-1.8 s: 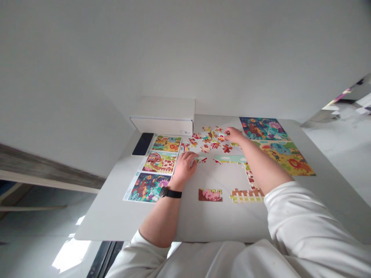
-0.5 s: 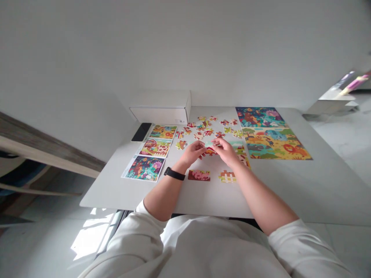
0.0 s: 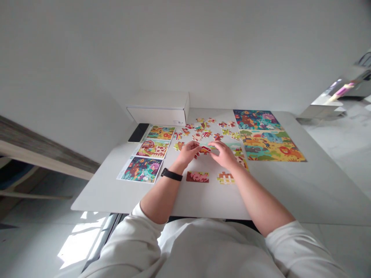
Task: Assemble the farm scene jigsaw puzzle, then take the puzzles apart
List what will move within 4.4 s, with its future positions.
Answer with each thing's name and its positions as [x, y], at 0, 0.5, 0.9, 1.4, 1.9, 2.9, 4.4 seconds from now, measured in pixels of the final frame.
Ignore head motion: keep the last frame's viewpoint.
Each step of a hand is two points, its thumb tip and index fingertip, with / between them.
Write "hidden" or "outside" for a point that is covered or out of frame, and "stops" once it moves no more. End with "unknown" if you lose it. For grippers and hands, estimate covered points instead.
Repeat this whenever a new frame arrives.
left hand: [203, 147]/[199, 147] [205, 154]/[206, 146] [204, 155]/[206, 148] [197, 150]/[200, 145] [200, 151]/[204, 147] [199, 151]/[205, 145] [189, 148]/[194, 143]

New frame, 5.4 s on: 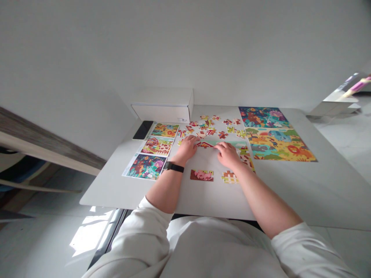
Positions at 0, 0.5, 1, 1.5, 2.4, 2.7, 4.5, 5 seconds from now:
green and brown puzzle piece: hidden hidden hidden hidden hidden hidden [211, 122] [234, 139]
left hand: [194, 146]/[200, 141] [195, 146]/[200, 143] [196, 145]/[201, 144] [195, 146]/[201, 145] [201, 147]/[202, 145] [201, 148]/[202, 146] [200, 141]/[203, 139] [203, 141]/[206, 140]
right hand: [220, 153]/[214, 148] [220, 153]/[214, 148] [219, 153]/[213, 148] [219, 153]/[213, 148] [219, 153]/[213, 148] [220, 153]/[214, 148] [208, 125]/[211, 125] [235, 138]/[238, 137]

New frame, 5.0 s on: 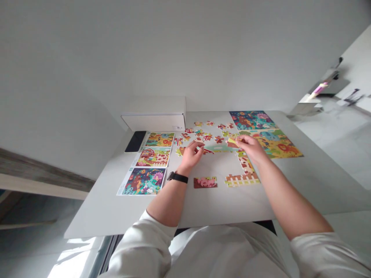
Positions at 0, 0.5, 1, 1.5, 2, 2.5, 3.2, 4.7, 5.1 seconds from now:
green and brown puzzle piece: [232, 142] [230, 159] [218, 177] [218, 178] [220, 179] stops
left hand: [203, 147]/[205, 146] [211, 166]/[210, 164] [211, 177]/[211, 176] [213, 178]/[212, 177] [213, 179]/[211, 177] [211, 179]/[209, 173] [213, 180]/[211, 176] [187, 148]/[188, 146] [196, 155]/[199, 154]
right hand: [234, 141]/[235, 140] [230, 161]/[229, 157] [225, 176]/[222, 175] [223, 176]/[221, 175] [229, 168]/[226, 167] [225, 176]/[223, 175] [226, 175]/[225, 176] [228, 167]/[225, 168] [227, 168]/[224, 170]

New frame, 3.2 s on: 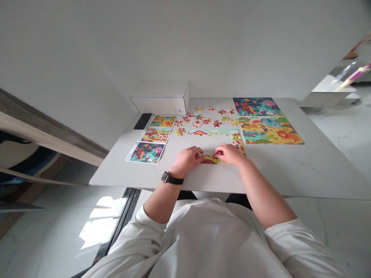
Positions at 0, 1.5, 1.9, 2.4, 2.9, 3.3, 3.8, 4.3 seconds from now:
left hand: [203, 158]/[202, 155] [183, 129]/[184, 127] [191, 136]/[194, 136] [193, 137]/[195, 136] [194, 136]/[196, 137] [193, 136]/[195, 136] stops
right hand: [216, 156]/[216, 156] [218, 147]/[216, 149] [217, 148]/[215, 150] [222, 143]/[219, 145] [228, 139]/[225, 138] [241, 126]/[235, 123] [237, 122]/[232, 117] [241, 123]/[234, 119]

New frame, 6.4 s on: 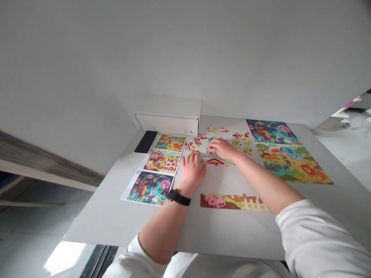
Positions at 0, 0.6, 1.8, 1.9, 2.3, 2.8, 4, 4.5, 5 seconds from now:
red barn window puzzle piece: [202, 137] [202, 137] [205, 136] [209, 134] [235, 153] [225, 166] [219, 168] [208, 165] [205, 167]
left hand: [203, 164]/[201, 153] [201, 163]/[200, 153] [198, 158]/[201, 152] [198, 158]/[201, 152] [200, 155]/[203, 152] [220, 170]/[215, 163] [216, 176]/[217, 166] [206, 169]/[206, 161] [204, 171]/[206, 166]
right hand: [215, 148]/[206, 148] [210, 147]/[203, 143] [207, 139]/[206, 134] [210, 137]/[210, 135] [234, 157]/[234, 155] [224, 170]/[223, 167] [224, 174]/[222, 169] [222, 174]/[218, 163] [211, 179]/[206, 169]

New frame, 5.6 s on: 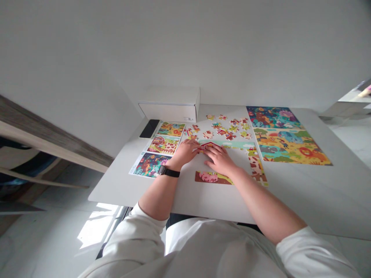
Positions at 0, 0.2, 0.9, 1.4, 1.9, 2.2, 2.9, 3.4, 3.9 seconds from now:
red and white puzzle piece: hidden hidden [244, 121] [244, 121] [244, 121] [244, 121] [244, 121] [236, 122] [234, 116]
left hand: [198, 150]/[201, 149] [197, 150]/[201, 148] [198, 150]/[203, 147] [199, 150]/[203, 147] [200, 148]/[202, 142] [194, 140]/[198, 139] stops
right hand: [206, 161]/[202, 152] [206, 161]/[202, 152] [205, 162]/[202, 152] [205, 161]/[202, 153] [209, 154]/[205, 148] [247, 137]/[241, 131] [246, 132]/[245, 131] [234, 126]/[237, 124] [232, 120]/[234, 114]

